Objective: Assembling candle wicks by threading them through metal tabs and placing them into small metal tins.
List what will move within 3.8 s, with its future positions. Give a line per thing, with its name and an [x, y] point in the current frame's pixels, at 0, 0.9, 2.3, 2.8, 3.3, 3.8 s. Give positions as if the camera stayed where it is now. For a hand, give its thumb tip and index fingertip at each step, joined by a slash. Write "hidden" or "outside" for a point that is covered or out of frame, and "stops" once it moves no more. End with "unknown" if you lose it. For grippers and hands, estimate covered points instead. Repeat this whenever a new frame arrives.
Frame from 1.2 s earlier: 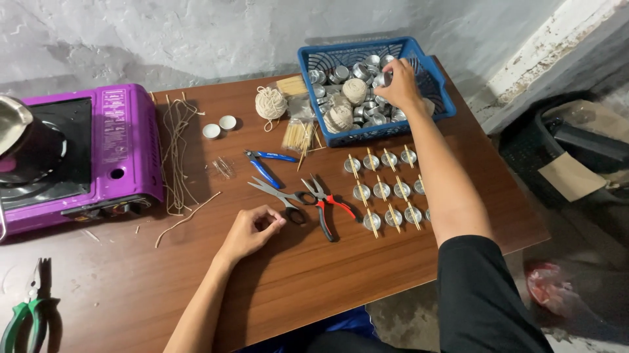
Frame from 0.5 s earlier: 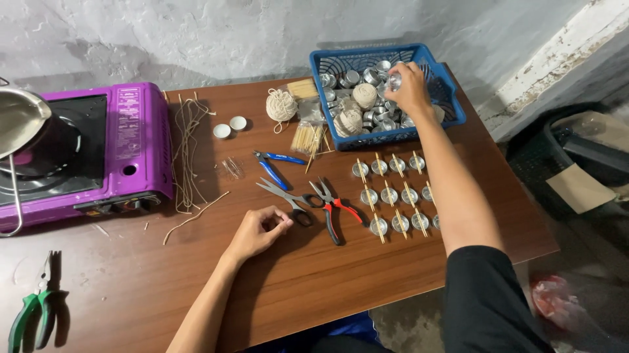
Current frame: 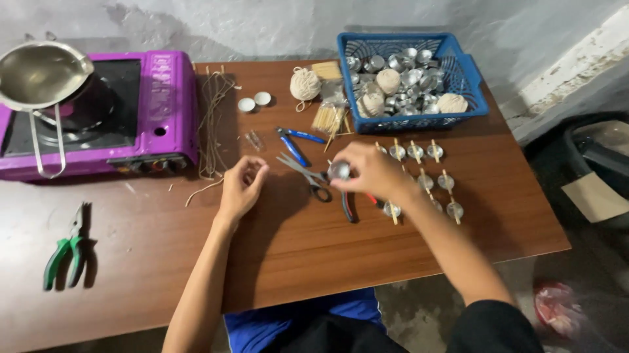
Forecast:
small round metal tin: [340, 172] [285, 217] stops
black-handled scissors: [309, 176] [307, 175] [296, 194] stops
short length of wick string: [203, 188] [250, 169] [262, 179] [263, 184] stops
left hand: [266, 169]/[264, 165] [251, 172]/[243, 172] [276, 179]/[257, 172] [284, 184]/[268, 175] stops
right hand: [335, 185]/[335, 166] [319, 189]/[320, 177] [287, 209]/[292, 206] [293, 210]/[298, 217] stops

